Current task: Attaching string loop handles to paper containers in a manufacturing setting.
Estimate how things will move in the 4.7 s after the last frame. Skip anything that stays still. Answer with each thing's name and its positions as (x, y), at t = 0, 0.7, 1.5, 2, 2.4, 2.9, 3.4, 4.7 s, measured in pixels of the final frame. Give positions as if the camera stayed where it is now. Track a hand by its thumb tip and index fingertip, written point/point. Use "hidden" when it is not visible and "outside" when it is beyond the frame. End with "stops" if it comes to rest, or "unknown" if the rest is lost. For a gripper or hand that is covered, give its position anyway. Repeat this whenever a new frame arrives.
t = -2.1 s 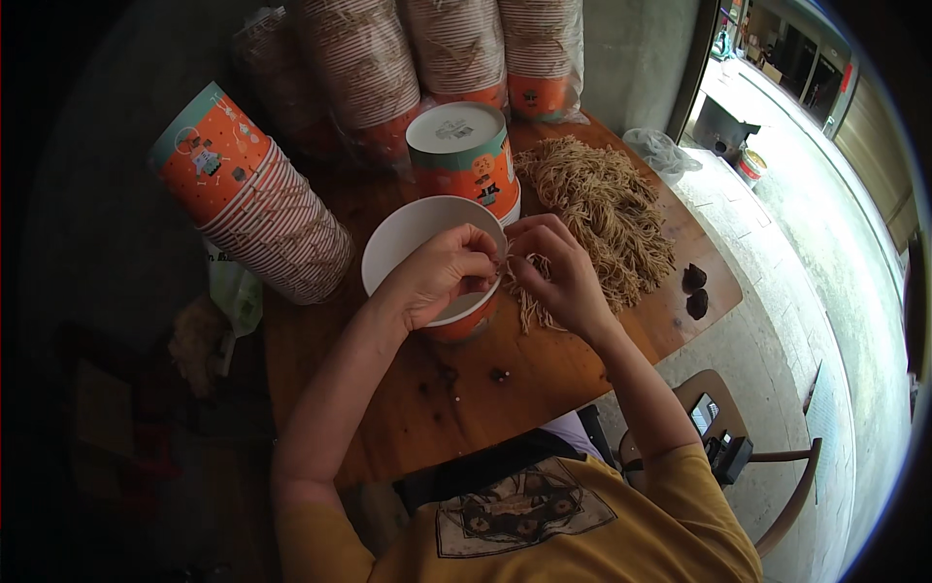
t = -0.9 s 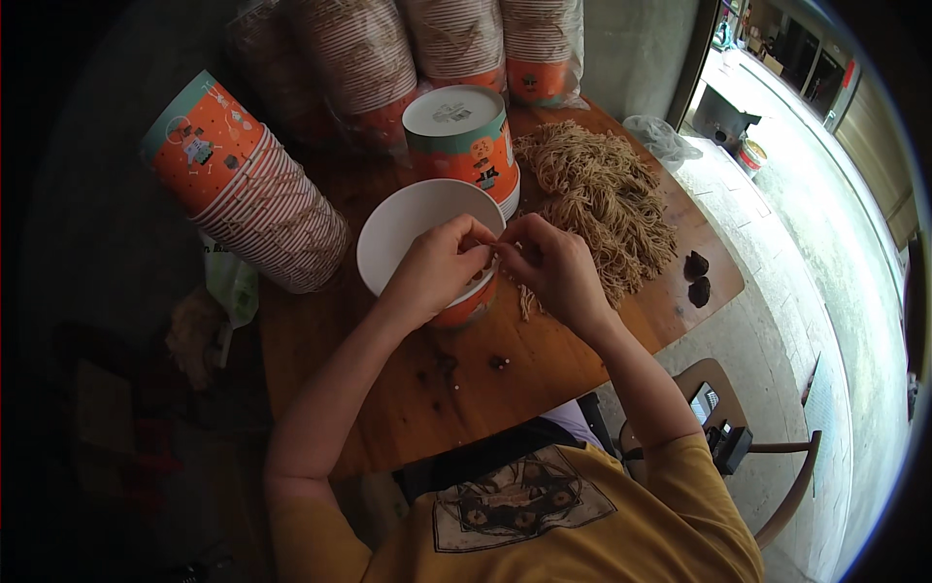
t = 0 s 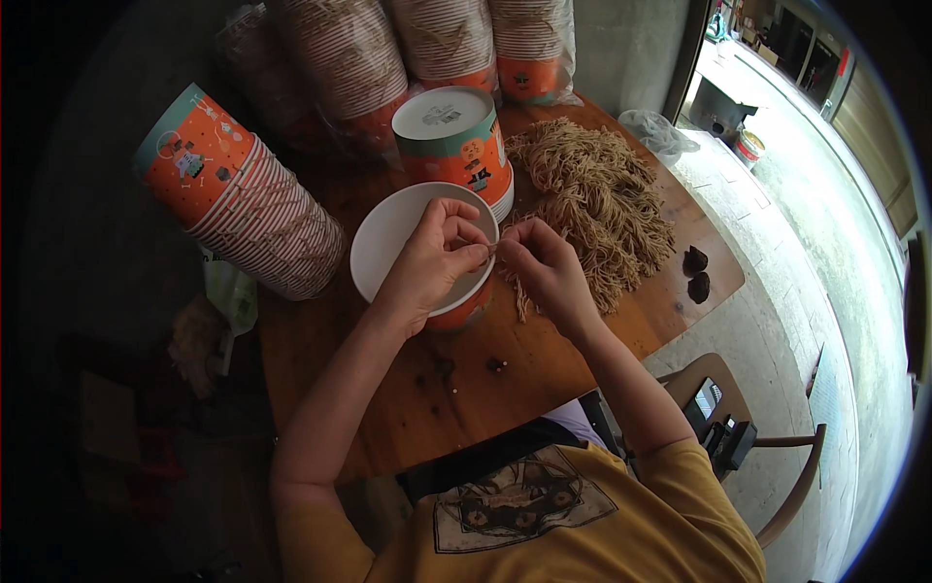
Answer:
left hand: (486, 248)/(477, 219) (489, 241)/(478, 220) (495, 255)/(491, 225) (481, 249)/(479, 239) (480, 245)/(478, 240) (481, 256)/(482, 245) (479, 267)/(477, 260) (481, 268)/(486, 258)
right hand: (505, 245)/(508, 249) (501, 251)/(504, 242) (508, 239)/(509, 246) (512, 248)/(513, 252) (508, 254)/(507, 250) (503, 262)/(506, 253) (508, 269)/(511, 261) (515, 258)/(506, 258)

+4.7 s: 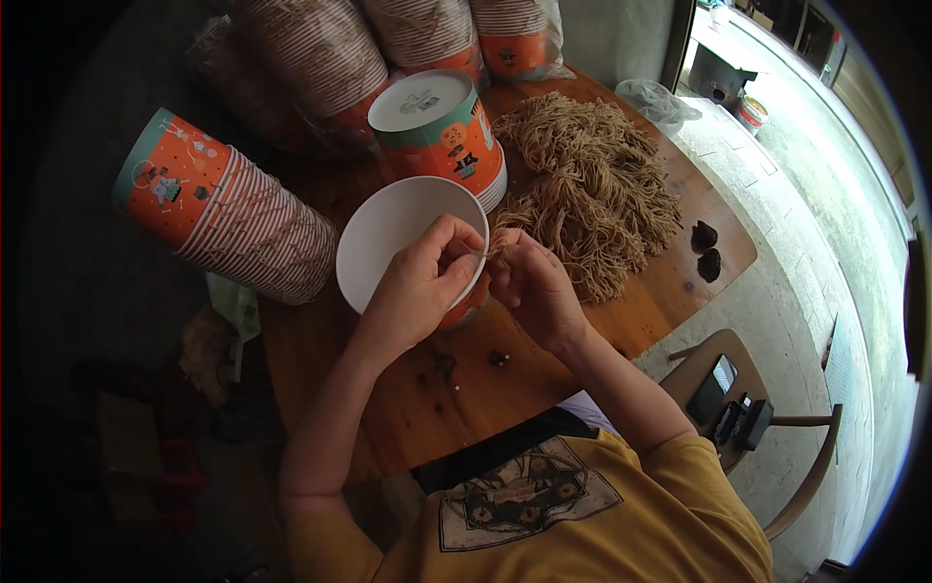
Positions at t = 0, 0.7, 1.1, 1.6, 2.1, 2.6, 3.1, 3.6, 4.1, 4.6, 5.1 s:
orange paper bucket with white interior: (412, 251) (416, 253) (415, 254) (420, 256) (423, 256) (424, 250) (424, 253) (429, 259) (431, 262) (432, 262) (423, 259)
piece of tan twine: (489, 252) (496, 256) (496, 257) (497, 246) (496, 229) (492, 223) (515, 247) (519, 238) (509, 244) (508, 269) (501, 256)
left hand: (473, 261)/(477, 250) (475, 259)/(477, 248) (471, 251)/(474, 247) (475, 225)/(481, 228) (501, 243)/(505, 248) (503, 251)/(501, 244) (509, 253)/(509, 253) (507, 249)/(516, 251) (503, 263)/(505, 257) (498, 277)/(496, 250) (494, 263)/(493, 234)
right hand: (509, 248)/(499, 248) (527, 234)/(518, 241) (523, 239)/(516, 246) (511, 267)/(519, 255) (489, 206)/(487, 204) (490, 208)/(485, 197) (533, 244)/(541, 228) (499, 291)/(514, 285) (507, 293)/(509, 279) (529, 267)/(534, 264) (508, 270)/(515, 254)

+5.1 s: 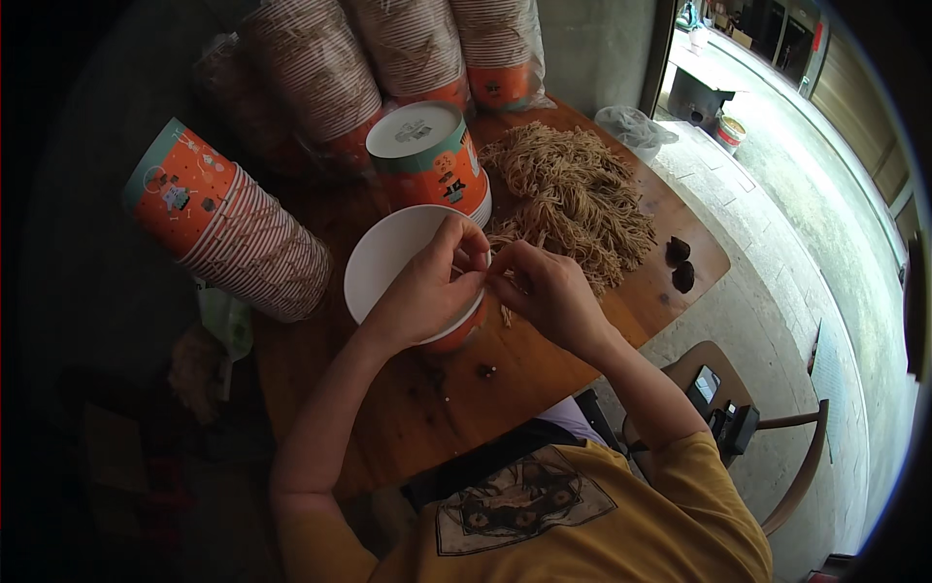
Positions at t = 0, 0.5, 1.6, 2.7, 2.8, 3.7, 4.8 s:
left hand: (481, 279)/(480, 252) (472, 277)/(472, 264) (477, 266)/(468, 245) (479, 269)/(468, 238) (479, 269)/(468, 238) (484, 283)/(479, 257) (484, 281)/(481, 272)
right hand: (494, 285)/(501, 271) (489, 282)/(499, 268) (501, 278)/(500, 265) (498, 265)/(500, 263) (495, 271)/(503, 265) (501, 278)/(507, 269) (499, 292)/(504, 277)

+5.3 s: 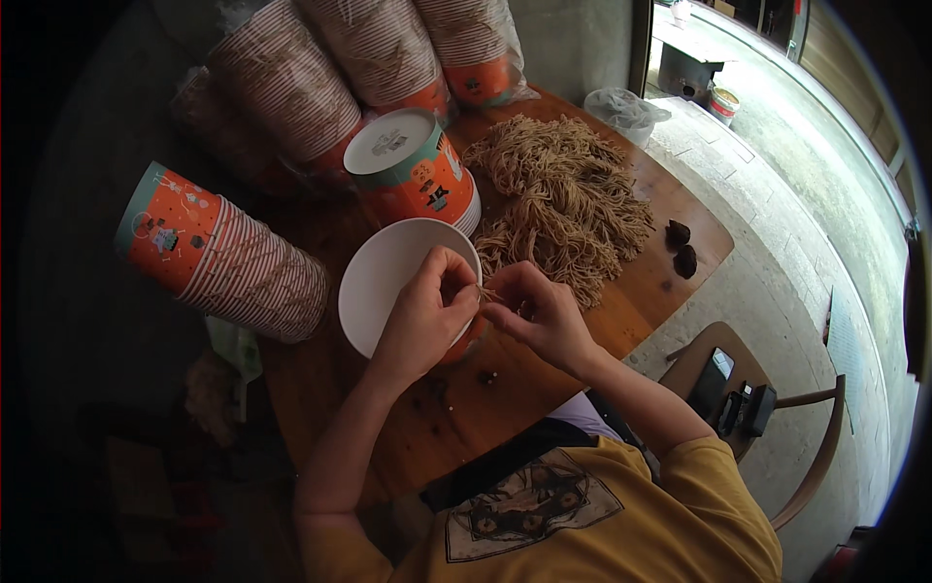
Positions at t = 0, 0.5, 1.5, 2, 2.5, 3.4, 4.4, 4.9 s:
orange paper bucket with white interior: (411, 290) (411, 291) (411, 290) (412, 290) (412, 290) (410, 291) (398, 291) (382, 292)
piece of tan twine: (485, 293) (480, 288) (484, 287) (490, 283) (492, 286) (488, 292) (470, 284) (422, 294)
left hand: (474, 288)/(464, 278) (469, 285)/(461, 276) (469, 288)/(476, 275) (480, 286)/(479, 275) (478, 283)/(475, 274) (471, 278)/(467, 273) (455, 343)/(437, 331) (443, 311)/(442, 299)
right hand: (491, 301)/(495, 287) (495, 291)/(496, 292) (497, 290)/(500, 291) (499, 288)/(501, 288) (502, 287)/(499, 291) (503, 298)/(499, 301) (498, 247)/(487, 246) (399, 271)/(391, 269)

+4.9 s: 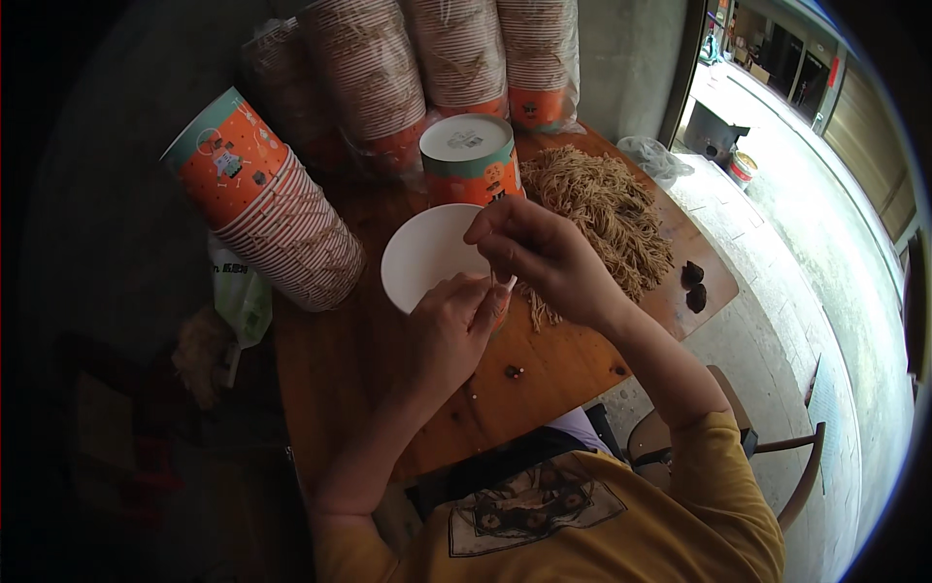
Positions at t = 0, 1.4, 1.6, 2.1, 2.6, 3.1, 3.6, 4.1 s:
orange paper bucket with white interior: (446, 267) (454, 282) (439, 282) (431, 281) (443, 275) (450, 275) (450, 270) (445, 266)
piece of tan twine: (492, 273) (490, 224) (512, 213) (471, 245) (455, 270) (464, 266) (447, 254) (441, 246)
left hand: (502, 294)/(499, 284) (372, 293)/(388, 297) (363, 265)/(373, 275) (368, 250)/(378, 222) (493, 348)/(501, 355) (461, 321)/(458, 299) (451, 310)/(459, 291) (447, 302)/(454, 283)
right hand: (487, 243)/(477, 241) (619, 174)/(575, 144) (662, 184)/(632, 156) (566, 243)/(566, 235) (511, 338)/(516, 325) (522, 334)/(525, 324) (492, 324)/(495, 317) (502, 303)/(502, 292)

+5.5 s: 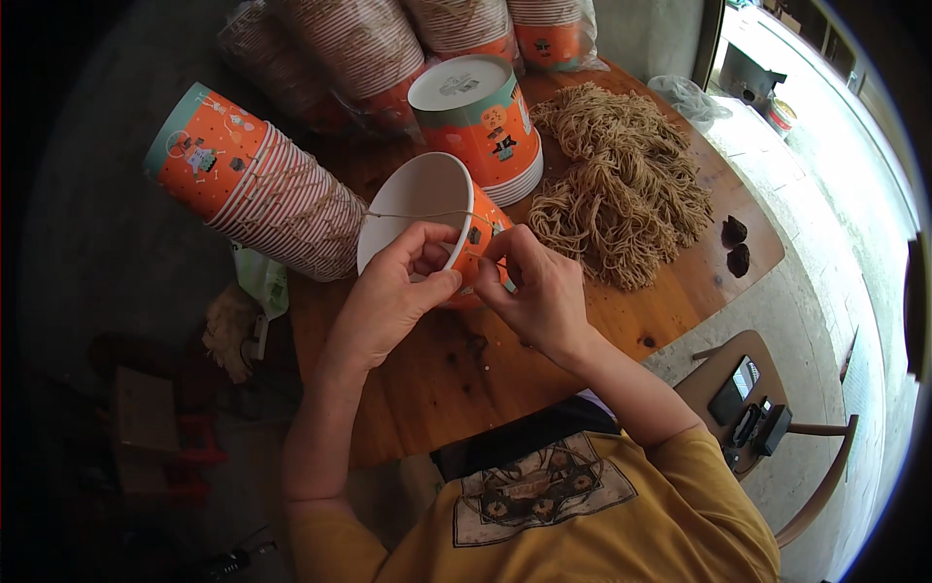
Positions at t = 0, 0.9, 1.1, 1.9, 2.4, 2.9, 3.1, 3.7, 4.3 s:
orange paper bucket with white interior: (435, 229) (433, 231) (436, 238) (450, 240) stops
piece of tan twine: (440, 214) (441, 217) (441, 228) (413, 214) (414, 220) (408, 230) stops
left hand: (460, 271)/(464, 241) (469, 279)/(485, 250) (480, 264)/(489, 268) (513, 212)/(520, 212) (519, 242)/(533, 241) (524, 229)/(534, 235) (526, 231)/(535, 234) (517, 240)/(523, 233) (516, 261)/(512, 218)
right hand: (484, 264)/(498, 258) (483, 264)/(498, 256) (496, 273)/(510, 267) (521, 231)/(508, 218) (498, 211)/(495, 202) (541, 237)/(547, 220) (544, 249)/(557, 238) (542, 268)/(539, 248) (545, 246)/(540, 234)

